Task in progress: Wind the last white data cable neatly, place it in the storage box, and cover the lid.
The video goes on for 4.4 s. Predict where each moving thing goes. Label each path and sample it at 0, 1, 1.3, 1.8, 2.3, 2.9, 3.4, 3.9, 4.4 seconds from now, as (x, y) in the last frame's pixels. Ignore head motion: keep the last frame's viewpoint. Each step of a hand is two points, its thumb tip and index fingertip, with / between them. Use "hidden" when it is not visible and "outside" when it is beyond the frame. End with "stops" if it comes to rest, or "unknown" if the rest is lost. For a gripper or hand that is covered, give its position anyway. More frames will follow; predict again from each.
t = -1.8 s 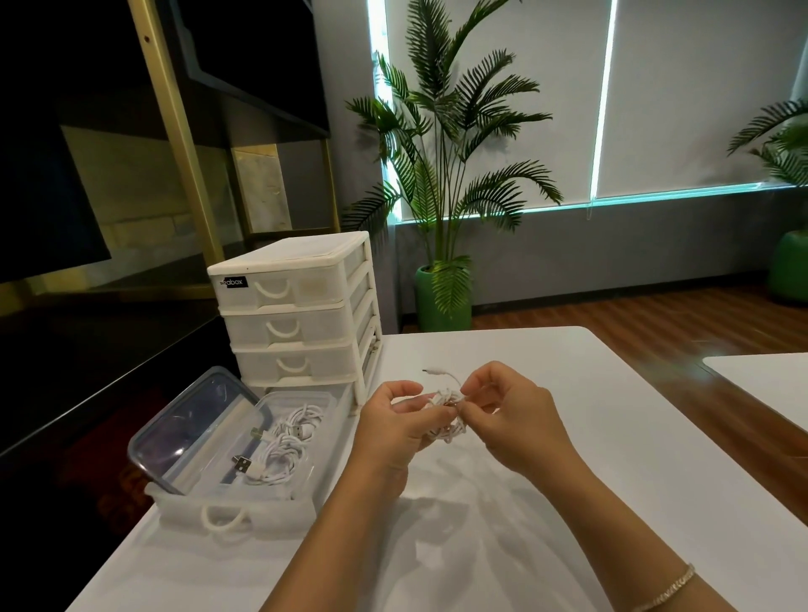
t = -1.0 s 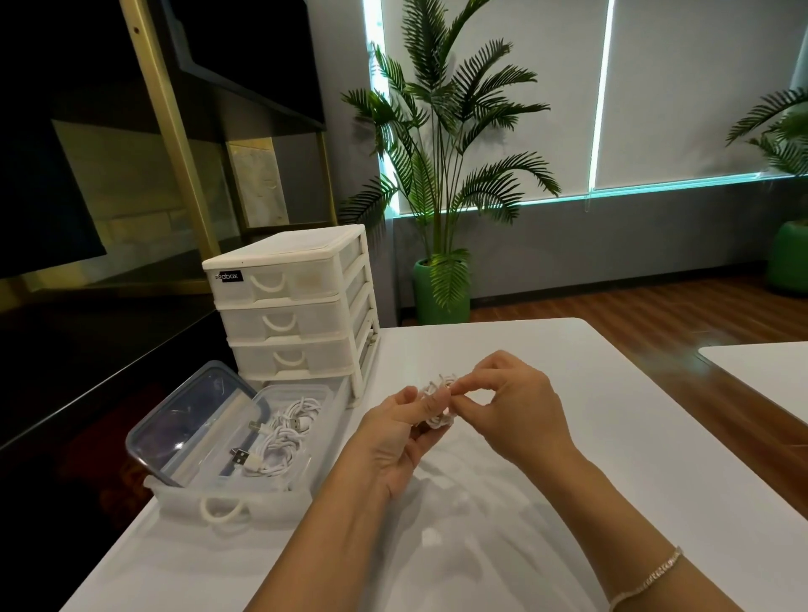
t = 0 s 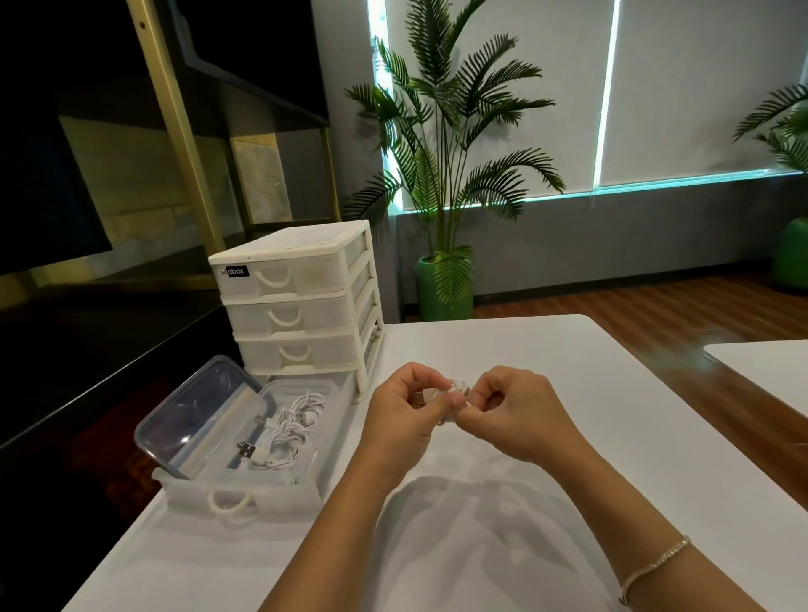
white data cable: (452, 399) (457, 404) (448, 401) (444, 392) (441, 387) (443, 381) (458, 396) (460, 397) (466, 401)
left hand: (465, 394)/(452, 386) (456, 384)/(444, 367) (448, 381)/(427, 366) (447, 379)/(427, 368) (438, 378)/(420, 374) (445, 374)/(432, 358) (467, 392)/(458, 365) (458, 388)/(457, 368) (440, 379)/(453, 380)
right hand: (447, 403)/(470, 415) (476, 376)/(469, 377) (459, 387)/(447, 392) (443, 396)/(454, 391) (434, 409)/(449, 379) (422, 406)/(445, 381) (458, 363)/(450, 374) (469, 360)/(466, 366) (469, 360)/(460, 372)

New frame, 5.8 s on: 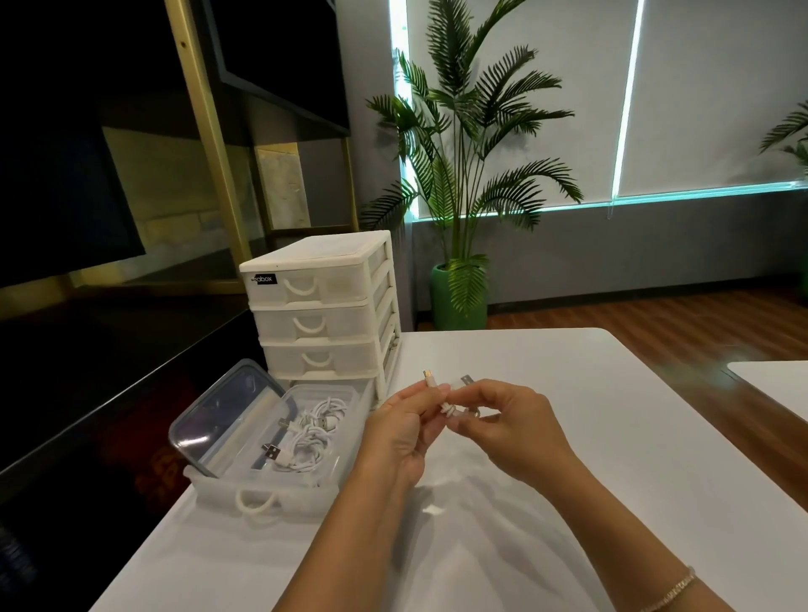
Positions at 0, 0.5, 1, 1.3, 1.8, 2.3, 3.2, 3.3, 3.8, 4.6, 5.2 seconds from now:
white data cable: (453, 400) (372, 396) (280, 443) (284, 442) (292, 442) (298, 451) (296, 449) (295, 448) (297, 450) (305, 452) (305, 454)
left hand: (450, 388)/(443, 381) (363, 384)/(356, 369) (277, 430)/(287, 408) (270, 437)/(288, 417) (270, 437)/(302, 417) (268, 434)/(308, 422) (273, 440)/(295, 426) (276, 441)/(293, 428) (275, 441)/(295, 432) (279, 433)/(308, 428) (275, 434)/(301, 428)
right hand: (443, 410)/(440, 397) (381, 366)/(382, 348) (283, 429)/(296, 418) (293, 403)/(314, 430) (290, 390)/(310, 437) (293, 398)/(319, 444) (313, 417)/(331, 436) (307, 422)/(329, 429) (305, 408)/(328, 419) (312, 411)/(334, 425) (316, 417)/(327, 417)

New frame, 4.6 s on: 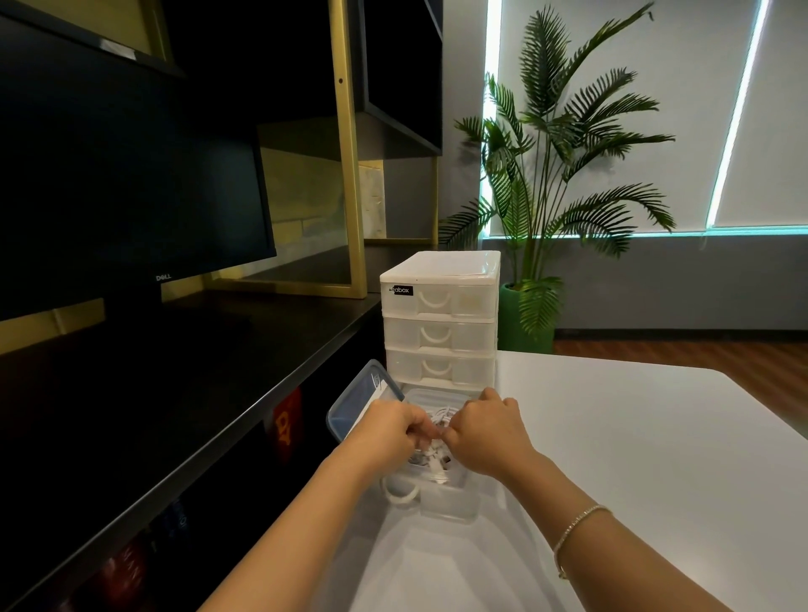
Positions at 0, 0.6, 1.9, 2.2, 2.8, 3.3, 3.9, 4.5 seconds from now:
clear lid with dark rim: (361, 397) (361, 397) (407, 378) (438, 407) (433, 422) (428, 424) stops
left hand: (410, 432)/(435, 431) (407, 432)/(430, 430) (384, 383)/(388, 378) (451, 422)/(452, 406) (424, 415)/(403, 397) (411, 419)/(394, 404) (396, 418)/(395, 432) (383, 419)/(382, 417)
right hand: (442, 415)/(456, 432) (444, 422)/(449, 423) (479, 410)/(475, 409) (473, 401)/(477, 405) (459, 423)/(471, 432) (445, 430)/(463, 437) (451, 423)/(468, 432) (444, 433)/(469, 430)

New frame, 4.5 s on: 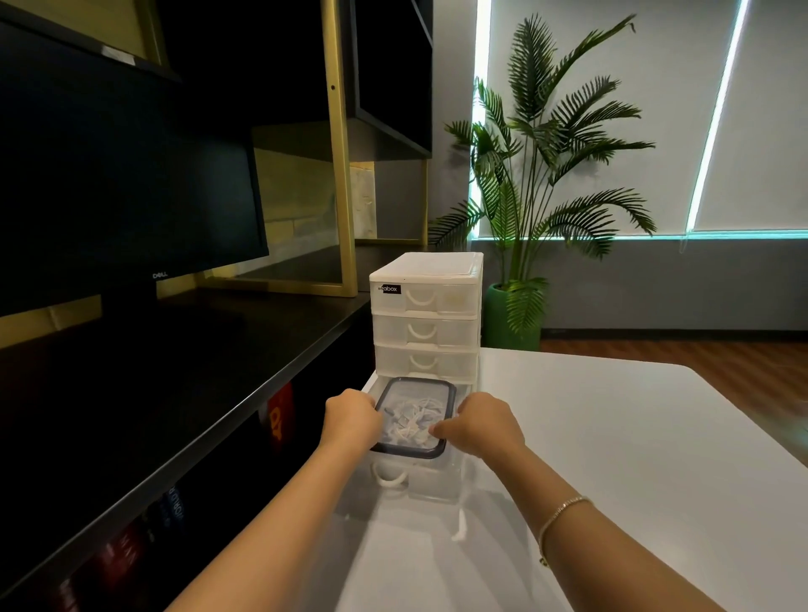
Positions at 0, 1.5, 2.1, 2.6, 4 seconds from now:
left hand: (371, 410)/(371, 409) (382, 400)/(374, 401) (392, 393)/(372, 395) (393, 393)/(373, 392) (382, 393)/(378, 381)
right hand: (428, 422)/(452, 419) (451, 387)/(455, 391) (446, 389)/(457, 390) (445, 390)/(454, 390) (443, 392)/(460, 401)

